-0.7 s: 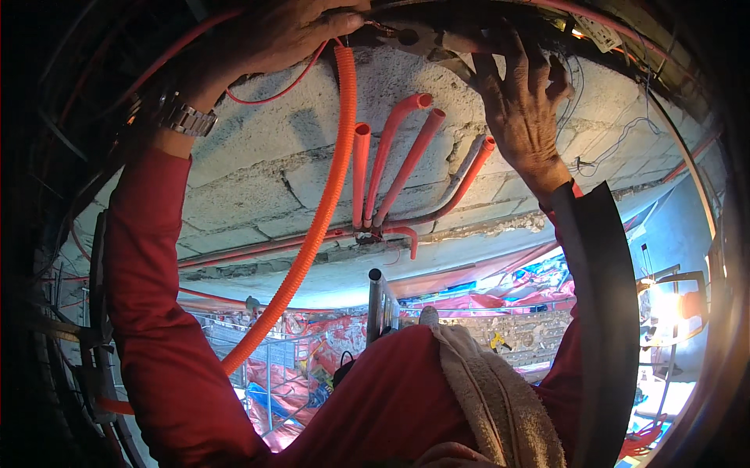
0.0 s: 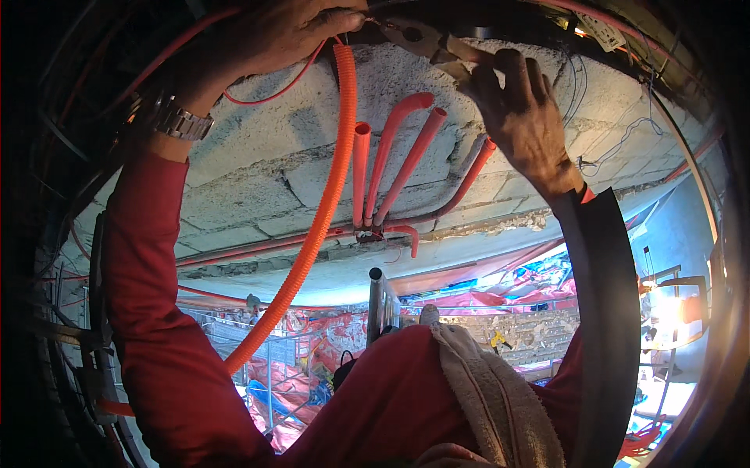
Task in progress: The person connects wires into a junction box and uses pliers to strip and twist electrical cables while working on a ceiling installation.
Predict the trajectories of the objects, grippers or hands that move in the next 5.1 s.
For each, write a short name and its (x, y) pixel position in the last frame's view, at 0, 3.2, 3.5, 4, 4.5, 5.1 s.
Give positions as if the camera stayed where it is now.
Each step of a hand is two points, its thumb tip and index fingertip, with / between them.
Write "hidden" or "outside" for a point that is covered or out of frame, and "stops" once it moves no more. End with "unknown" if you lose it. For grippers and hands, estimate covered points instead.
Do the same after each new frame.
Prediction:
metal pliers: (441, 48) (443, 154) (454, 90) (450, 52) (446, 46) (438, 63)
bundle of red and blue wires: (363, 16) hidden (375, 20) (371, 25) (369, 26) (363, 36)
right hand: (485, 92)/(477, 66) (464, 154)/(439, 137) (459, 139)/(466, 97) (472, 95)/(478, 61) (495, 83)/(483, 47) (475, 97)/(460, 67)

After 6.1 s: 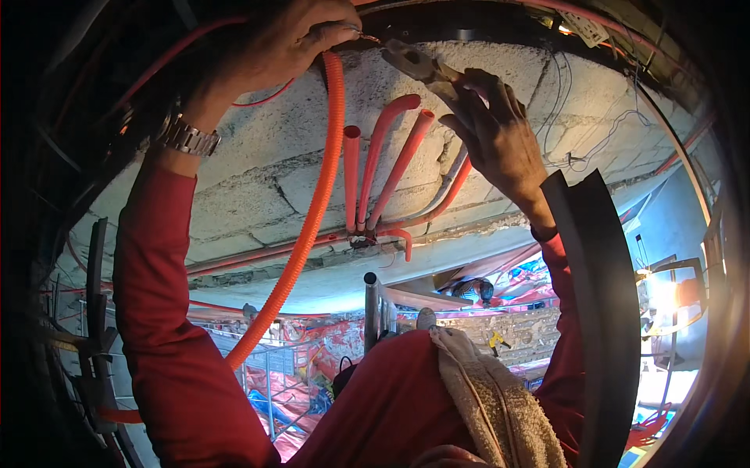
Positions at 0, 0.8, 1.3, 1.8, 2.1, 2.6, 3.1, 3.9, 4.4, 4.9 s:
metal pliers: (438, 77) (440, 95) (544, 49) hidden hidden hidden hidden hidden hidden hidden
bundle of red and blue wires: (356, 33) (359, 18) (343, 22) stops
left hand: (354, 33)/(353, 29) (373, 12)/(370, 5) (140, 283)/(108, 244) (89, 299)/(76, 286) (99, 325)/(88, 315) unknown
right hand: (453, 123)/(454, 88) (469, 128)/(453, 147) (519, 65)/(529, 66) (493, 38)/(487, 26) (510, 34)/(508, 21) (496, 32)/(494, 21) (497, 27)/(489, 10) (517, 30)/(521, 26) (518, 30)/(516, 17) (520, 32)/(512, 22)

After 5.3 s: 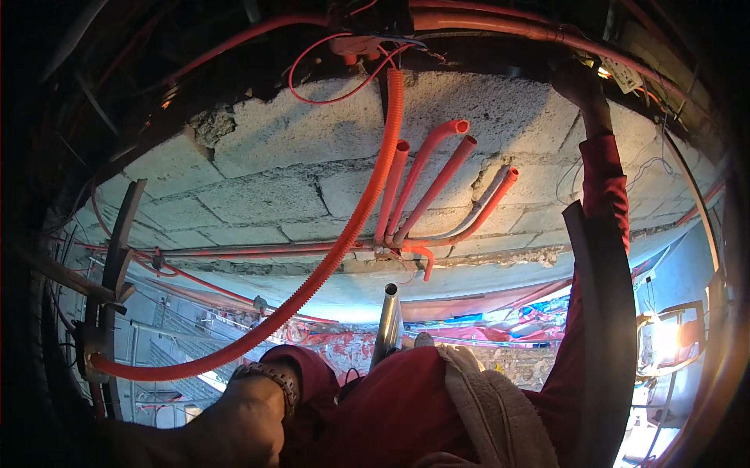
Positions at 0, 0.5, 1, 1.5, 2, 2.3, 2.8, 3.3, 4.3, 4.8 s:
black electrical tape roll: (509, 71) (509, 71) (509, 71) (509, 71) (509, 71) (509, 71) (509, 71) (509, 71) (440, 283) (422, 315)
left hand: (401, 362)/(392, 332) (486, 363)/(488, 336) (487, 337)/(496, 306) (479, 338)/(491, 306) (484, 344)/(500, 313) (478, 347)/(492, 315) (481, 349)/(501, 320) (442, 202)/(448, 174) (420, 286)/(421, 263) (416, 319)/(416, 305)
right hand: (554, 71)/(552, 61) (551, 70)/(547, 57) (553, 72)/(554, 64) (553, 72)/(551, 61) (558, 73)/(559, 67) (556, 71)/(555, 61) (555, 72)/(552, 62) (548, 78)/(545, 62) (468, 305)/(459, 286) (424, 334)/(420, 324)

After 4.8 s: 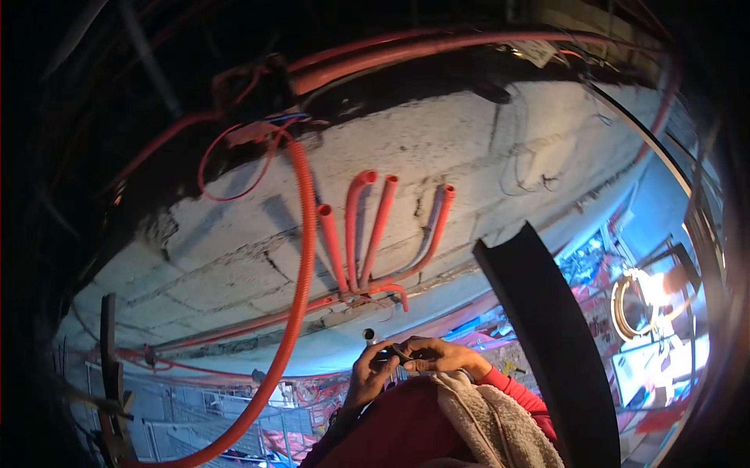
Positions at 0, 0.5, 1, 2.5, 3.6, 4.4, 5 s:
black electrical tape roll: (400, 353) (397, 359) (391, 352) (368, 64) (316, 87) (315, 111) (355, 58)
bundle of red and blue wires: (293, 117) (293, 117) (293, 117) (283, 61) (289, 83) (291, 106) (286, 94)
left hand: (396, 359)/(392, 345) (386, 357)/(385, 352) (382, 354)/(378, 350) (287, 72)/(280, 66) (285, 86)/(284, 68) (295, 114)/(294, 98) (290, 108)/(285, 86)
right hand: (408, 370)/(403, 362) (406, 378)/(396, 366) (397, 371)/(391, 358) (358, 101)/(367, 84) (315, 115)/(314, 84) (327, 104)/(307, 99) (345, 74)/(339, 74)

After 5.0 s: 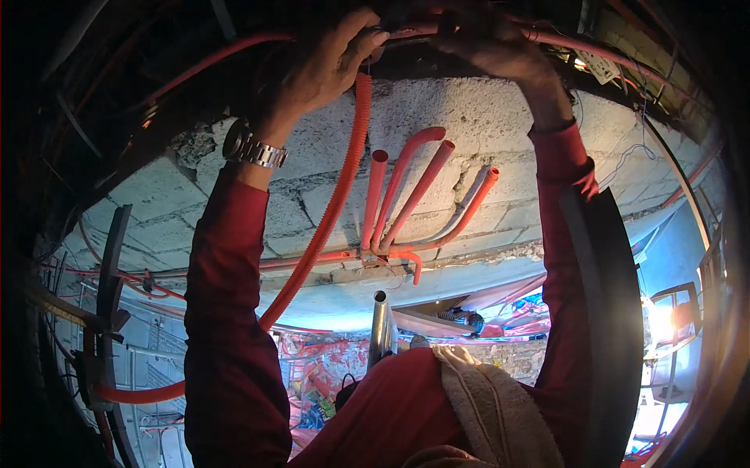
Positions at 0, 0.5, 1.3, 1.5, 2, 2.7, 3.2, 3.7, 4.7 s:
black electrical tape roll: (443, 23) (404, 39) (405, 70) (406, 42) (393, 31) (395, 63) (414, 51) (418, 56) (425, 59)
bundle of red and blue wires: (384, 32) (382, 32) (381, 46) (380, 50) (381, 42) (389, 40) (394, 39) (398, 39) hidden
left hand: (383, 46)/(377, 27) (376, 30)/(377, 15) (378, 40)/(387, 22) (367, 47)/(355, 3) (383, 38)/outside (371, 46)/(378, 30) (388, 35)/(387, 30) (387, 49)/(387, 42) (397, 52)/(402, 44)
right hand: (435, 34)/(427, 33) (397, 68)/(391, 46) (400, 76)/(392, 65) (430, 5)/(411, 20) (418, 46)/(403, 20) (412, 90)/(405, 61) (419, 64)/(425, 33) (425, 64)/(425, 8) (428, 70)/(439, 18)

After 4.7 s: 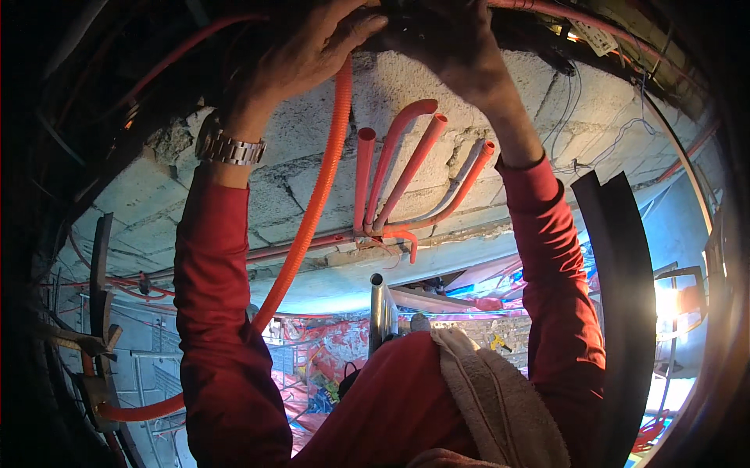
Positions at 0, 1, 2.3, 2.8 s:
black electrical tape roll: (404, 23) (421, 31) hidden hidden
left hand: (372, 20)/(378, 11) (370, 35)/(374, 21) (371, 28)/outside (363, 33)/(370, 21)
right hand: (409, 34)/outside (418, 34)/(415, 2) (419, 26)/outside (429, 28)/outside

